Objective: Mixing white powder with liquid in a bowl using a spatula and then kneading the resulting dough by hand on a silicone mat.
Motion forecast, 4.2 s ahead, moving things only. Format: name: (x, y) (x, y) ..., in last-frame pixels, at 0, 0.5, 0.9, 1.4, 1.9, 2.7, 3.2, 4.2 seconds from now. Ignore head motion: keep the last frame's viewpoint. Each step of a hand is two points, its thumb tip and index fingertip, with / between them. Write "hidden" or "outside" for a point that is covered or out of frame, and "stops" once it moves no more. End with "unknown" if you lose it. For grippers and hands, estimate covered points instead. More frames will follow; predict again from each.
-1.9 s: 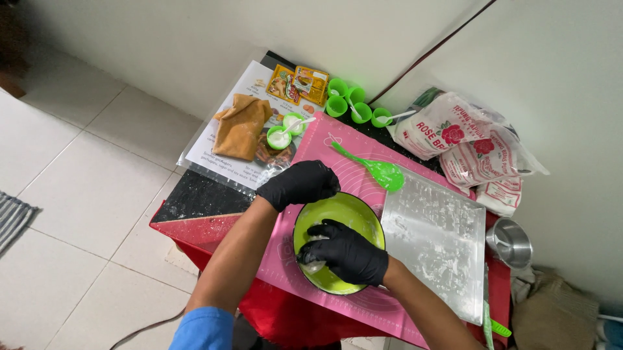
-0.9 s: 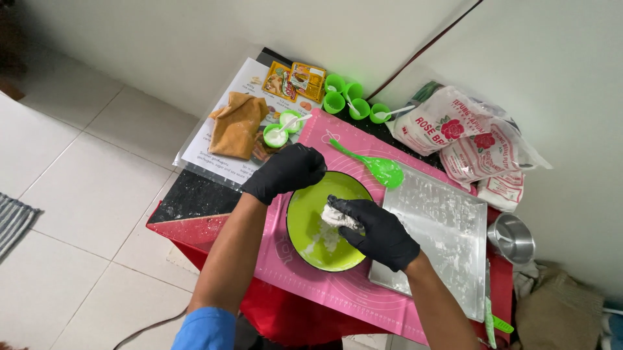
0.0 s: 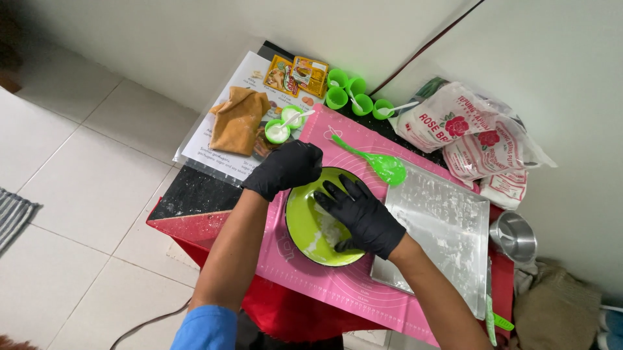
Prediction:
lime green bowl: (330, 217) (330, 216) (331, 219) (333, 220) (340, 222) (338, 221) (339, 225) (341, 227)
large lump of white dough: (330, 224) (326, 209) (330, 209) (326, 212) (327, 213) (330, 211) (331, 215) (331, 217)
left hand: (321, 168)/(312, 167) (322, 168)/(311, 167) (317, 173)/(306, 171) (310, 208)/(309, 163) (304, 259)/(349, 177) (313, 258)/(300, 250) (315, 266)/(304, 248) (321, 269)/(309, 248)
right hand: (331, 249)/(316, 198) (316, 223)/(316, 194) (329, 222)/(328, 196) (322, 224)/(315, 201) (326, 222)/(330, 211) (331, 219)/(324, 198) (333, 226)/(330, 204) (327, 227)/(325, 204)

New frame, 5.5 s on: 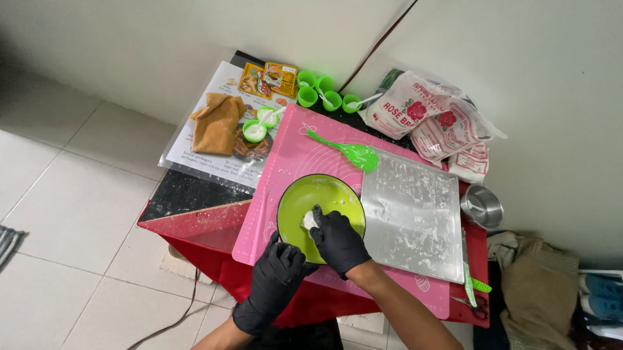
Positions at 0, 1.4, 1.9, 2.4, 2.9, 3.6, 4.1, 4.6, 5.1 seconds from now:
lime green bowl: (320, 219) (320, 218) (303, 176) (314, 169) (317, 175) (324, 180) (326, 179) (325, 183) (327, 193)
large lump of white dough: (311, 221) (322, 196) (309, 181) (335, 181) (339, 172) (331, 180) (325, 183) (328, 175) (328, 180)
left hand: (311, 260)/(299, 258) (299, 256)/(288, 237) (278, 210)/(272, 199) (291, 190)/(282, 179) (305, 133)/(300, 133) (309, 139)/(309, 138) (314, 144)/(313, 139) (308, 145)/(312, 143) (313, 150)/(317, 148)
right hand: (314, 230)/(315, 207) (317, 205)/(310, 170) (308, 194)/(299, 160) (338, 192)/(326, 164) (328, 178)/(331, 158) (337, 199)/(331, 176) (335, 210)/(340, 189) (341, 189)/(345, 176) (338, 187)/(342, 178)

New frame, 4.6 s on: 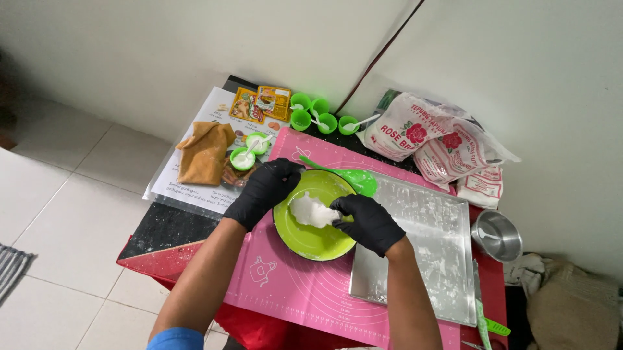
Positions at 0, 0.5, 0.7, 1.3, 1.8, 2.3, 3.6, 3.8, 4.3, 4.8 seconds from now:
lime green bowl: (315, 215) (317, 227) (317, 230) stops
small piece of white dough: hidden hidden hidden (334, 212) (344, 204) (338, 197) (330, 206) (330, 204) (329, 193) (325, 200)
left hand: (298, 174)/(301, 172) (302, 180)/(307, 178) (303, 182)/(307, 179) (304, 184)/(308, 181) (304, 184)/(307, 180) (313, 180)/(321, 170) (334, 217)/(336, 198) (333, 214)/(334, 202) (331, 200)/(331, 181) (335, 209)/(335, 192)
right hand: (332, 223)/(336, 208) (328, 221)/(332, 210) (329, 220)/(331, 211) (327, 217)/(330, 209) (334, 212)/(337, 200) (349, 192)/(338, 185) (334, 203)/(332, 181) (333, 207)/(330, 185) (338, 189)/(331, 178) (335, 205)/(333, 196)

